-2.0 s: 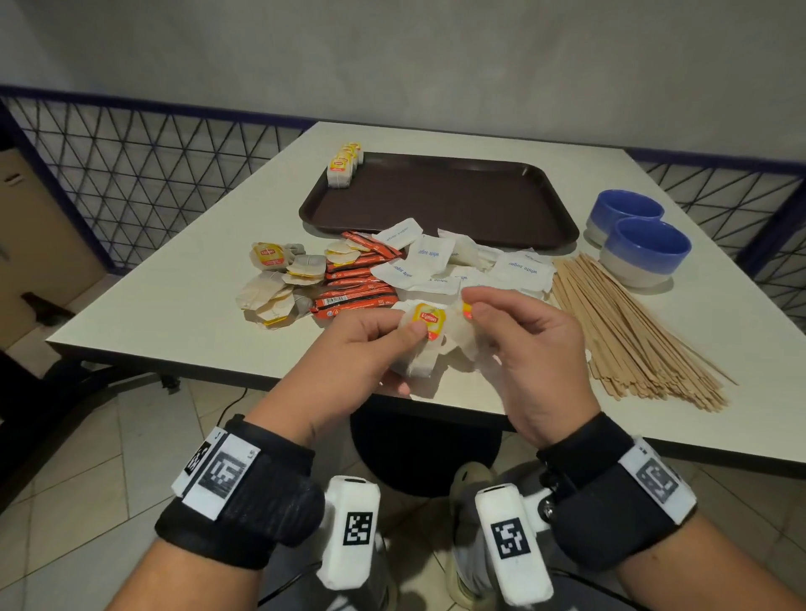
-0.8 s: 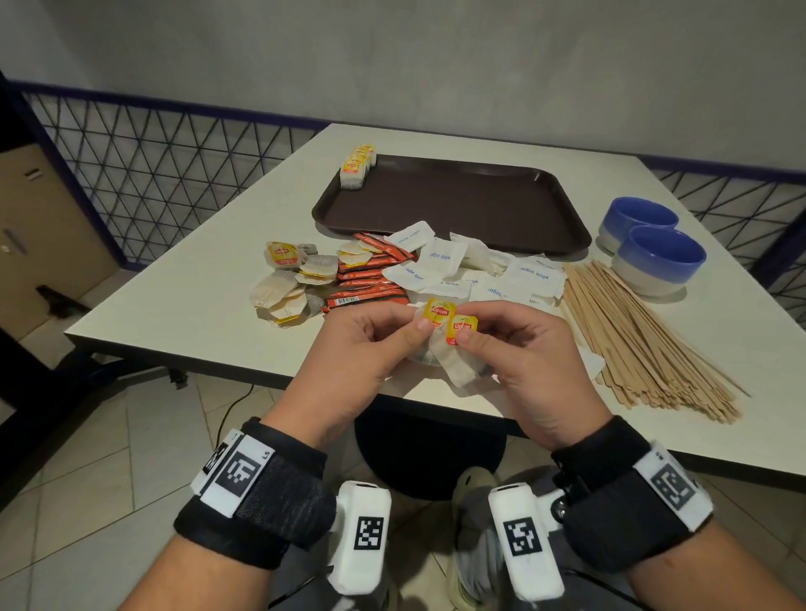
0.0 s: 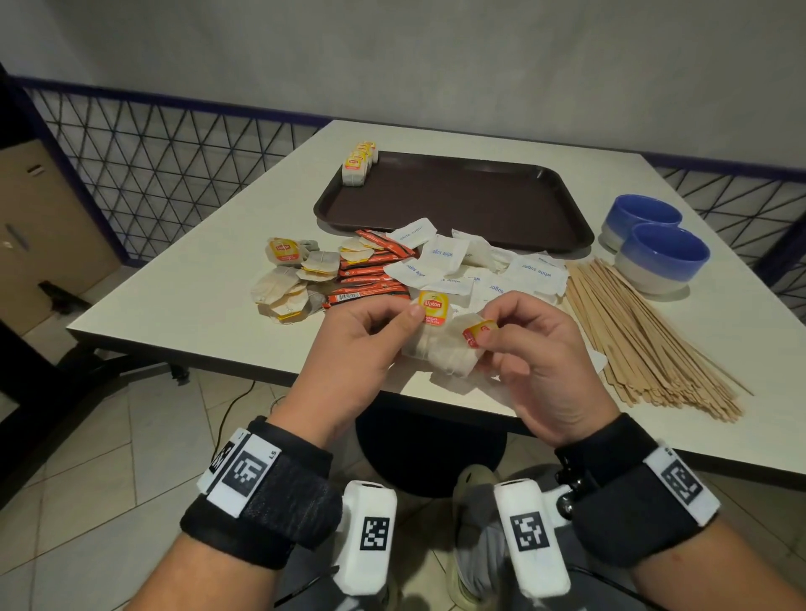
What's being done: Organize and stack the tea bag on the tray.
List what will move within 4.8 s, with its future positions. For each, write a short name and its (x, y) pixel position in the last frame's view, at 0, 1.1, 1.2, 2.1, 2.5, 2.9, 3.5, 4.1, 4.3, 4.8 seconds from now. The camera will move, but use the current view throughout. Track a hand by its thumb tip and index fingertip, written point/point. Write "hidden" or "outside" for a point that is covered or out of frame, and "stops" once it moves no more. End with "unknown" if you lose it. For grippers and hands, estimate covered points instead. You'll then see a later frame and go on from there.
tea bag with yellow tag: (428, 328) (442, 348) (445, 350) (452, 346) (450, 338) (424, 249) (344, 183) (345, 181) (348, 181) (348, 175)
tea bag with yellow tag: (458, 346) (448, 355) (449, 355) (456, 350) (455, 342) (427, 251) (343, 185) (344, 184) stops
left hand: (420, 308)/(438, 319) (432, 320)/(449, 327) (434, 323)/(451, 328) (431, 326)/(449, 314) (449, 344)/(450, 319) (296, 257)/(297, 252) (239, 250)/(244, 248) (232, 249)/(236, 242) (233, 250)/(236, 240) (234, 248)/(238, 254)
right hand: (474, 342)/(483, 333) (465, 325)/(464, 309) (463, 328)/(461, 309) (466, 322)/(459, 317) (459, 326)/(454, 318) (442, 241)/(442, 242) (348, 180)/(348, 174) (345, 187)/(355, 178) (353, 190)/(357, 164) (305, 175)/(327, 165)

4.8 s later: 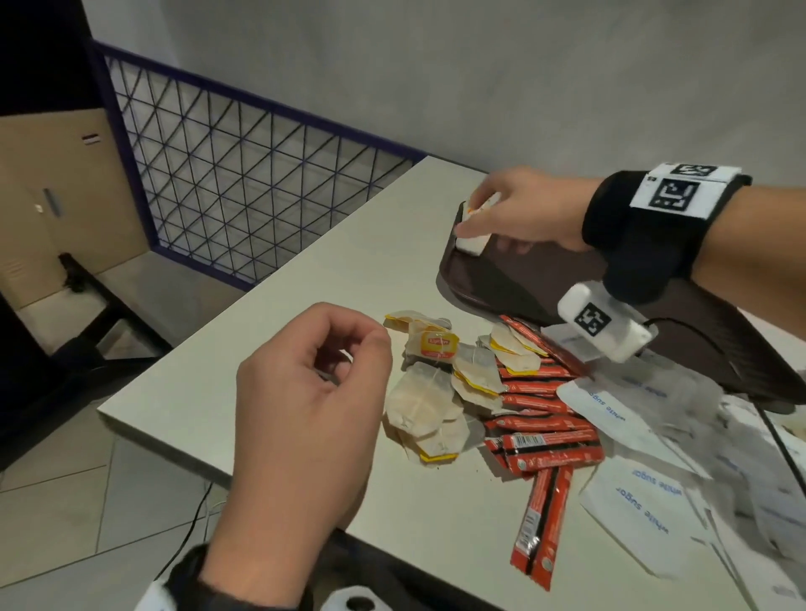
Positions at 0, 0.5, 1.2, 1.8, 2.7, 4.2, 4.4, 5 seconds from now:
bunch of yellow-tagged tea bags: (431, 345) (471, 290) (673, 489) (655, 508) (622, 477) (673, 503) (659, 499) (651, 514)
left hand: (382, 336)/(394, 354) (367, 333)/(385, 346) (667, 493)/(725, 529) (676, 491)/(684, 499) (664, 492)/(651, 468) (638, 466)/(688, 488) (641, 461)/(692, 493) (633, 447)/(664, 472)
right hand: (450, 230)/(471, 220) (490, 277)/(495, 288) (699, 492)/(685, 470) (721, 514)/(687, 470) (715, 518)/(672, 480) (771, 539)/(704, 467) (708, 517)/(693, 467) (759, 587)/(688, 490)

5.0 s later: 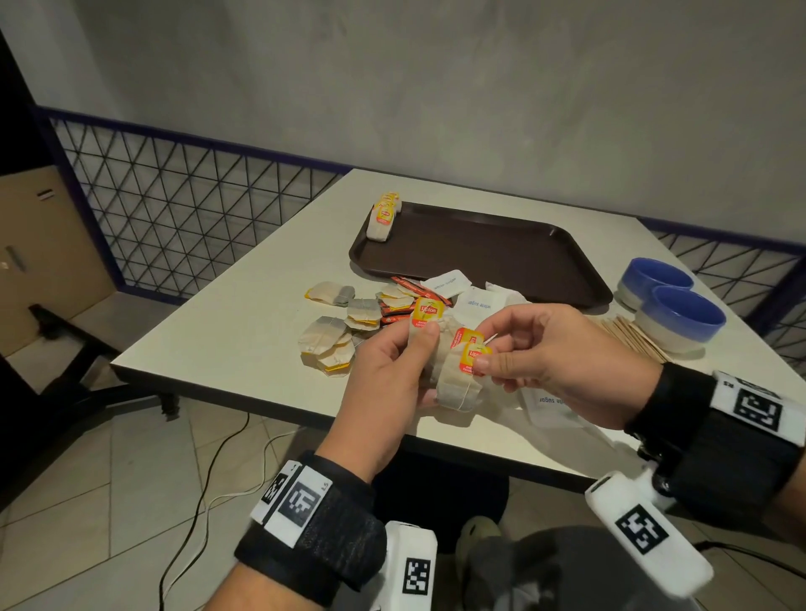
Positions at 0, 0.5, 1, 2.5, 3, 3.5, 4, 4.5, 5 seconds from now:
bunch of yellow-tagged tea bags: (447, 359) (436, 345) (437, 347) (443, 353) (440, 352) (442, 354) (451, 357) (443, 350) (442, 350)
left hand: (431, 324)/(455, 336) (427, 323)/(451, 333) (426, 323)/(451, 340) (440, 334)/(461, 351) (451, 366)/(464, 360) (429, 340)/(456, 348) (448, 344)/(470, 363) (442, 353)/(457, 361) (438, 343)/(459, 342)
right hand: (479, 371)/(473, 346) (513, 367)/(502, 359) (491, 346)/(485, 357) (466, 351)/(471, 353) (456, 350)/(465, 349) (466, 350)/(474, 355) (469, 354)/(474, 355) (488, 333)/(477, 338) (463, 357)/(460, 334)

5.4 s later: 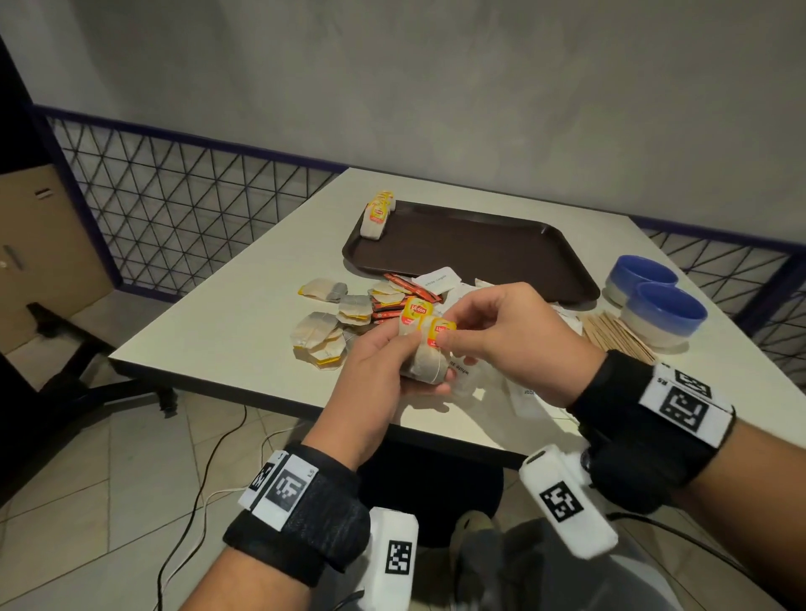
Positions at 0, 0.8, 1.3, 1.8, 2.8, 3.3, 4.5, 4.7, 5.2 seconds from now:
bunch of yellow-tagged tea bags: (426, 344) (426, 346) (432, 342) (373, 218) (369, 237) stops
tea bag with yellow tag: (322, 291) (322, 291) (322, 291) (322, 291) (322, 291) (322, 291) (322, 296) (304, 274) (286, 304)
left hand: (414, 331)/(442, 336) (411, 322)/(440, 324) (419, 327)/(443, 336) (229, 285)/(255, 292) (253, 296)/(272, 312) (269, 302)/(276, 318) (276, 303)/(272, 330) (272, 295)/(272, 286) (264, 292)/(274, 299)
right hand: (435, 341)/(440, 331) (434, 339)/(446, 336) (430, 322)/(432, 320) (380, 209)/(376, 207) (373, 244)/(375, 202) (379, 225)/(373, 214) (315, 286)/(322, 289) (305, 272)/(304, 274) (297, 294)/(287, 293)

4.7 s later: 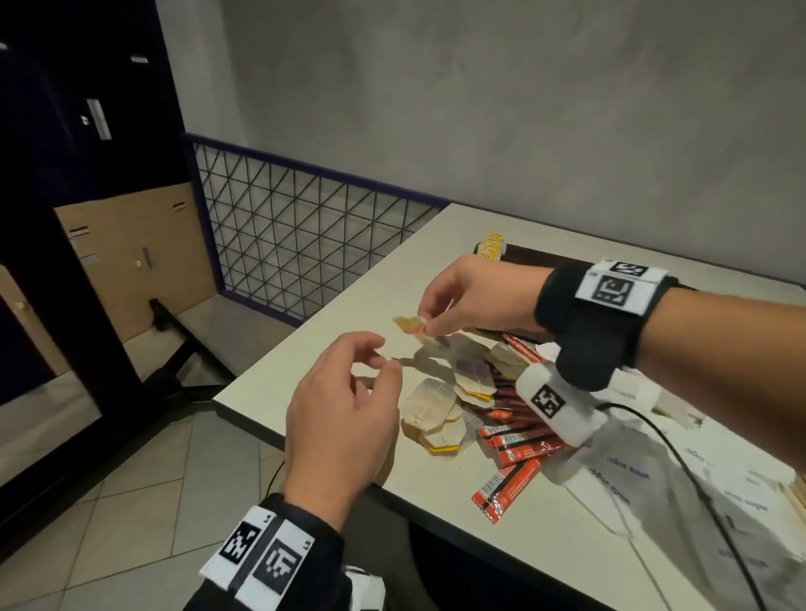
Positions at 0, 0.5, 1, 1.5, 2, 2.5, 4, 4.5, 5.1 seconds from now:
tea bag with yellow tag: (421, 331) (402, 369) (389, 349) (421, 342) (417, 354) (408, 367) (617, 493) (619, 492) (582, 465)
small stack of tea bags: (475, 380) (475, 380) (472, 382) (480, 375) (434, 364) (421, 369) (640, 500) (641, 501) (618, 479)
left hand: (390, 358)/(390, 347) (381, 352)/(391, 362) (365, 331)/(378, 346) (411, 329)/(416, 342) (431, 343)/(421, 355) (414, 341)/(409, 349) (654, 489)/(652, 476) (668, 488)/(655, 473) (633, 453)/(620, 450)
right hand: (423, 329)/(421, 331) (416, 359)/(403, 354) (471, 411)/(473, 385) (488, 358)/(489, 357) (427, 340)/(431, 342) (419, 364)/(431, 350) (693, 505)/(699, 504) (710, 519)/(719, 546) (697, 565)/(724, 606)

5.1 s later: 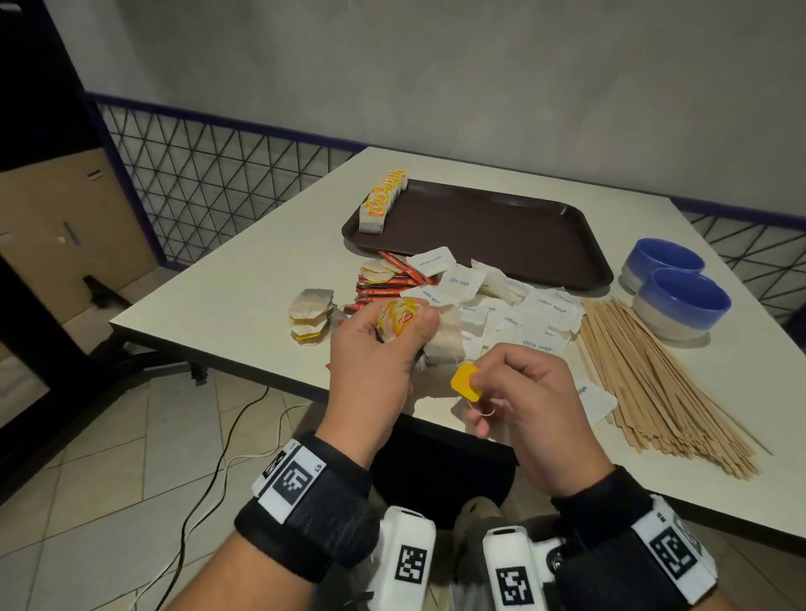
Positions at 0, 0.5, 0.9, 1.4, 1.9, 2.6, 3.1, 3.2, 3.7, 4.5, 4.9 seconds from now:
tea bag with yellow tag: (397, 325) (380, 325) (385, 322) (425, 352) (428, 355) (424, 352) (414, 351) (417, 354) (435, 363) (439, 367) (440, 368)
small stack of tea bags: (424, 333) (408, 324) (412, 323) (448, 374) (452, 377) (443, 373) (420, 360) (422, 361) (449, 372) stops
left hand: (429, 309)/(426, 311) (406, 299)/(407, 307) (413, 295)/(418, 298) (463, 359)/(462, 355) (473, 364)/(469, 357) (459, 340)/(465, 351) (447, 321)/(438, 348) (454, 326)/(447, 346) (472, 364)/(467, 367) (475, 365)/(468, 377) (474, 366)/(464, 381)
right hand: (469, 378)/(481, 399) (463, 384)/(456, 378) (458, 376)/(446, 357) (480, 350)/(470, 353) (500, 348)/(481, 333) (481, 355)/(464, 352) (504, 336)/(500, 329) (502, 338)/(497, 330) (488, 349)/(489, 332) (485, 344)/(497, 330) (478, 342)/(491, 332)

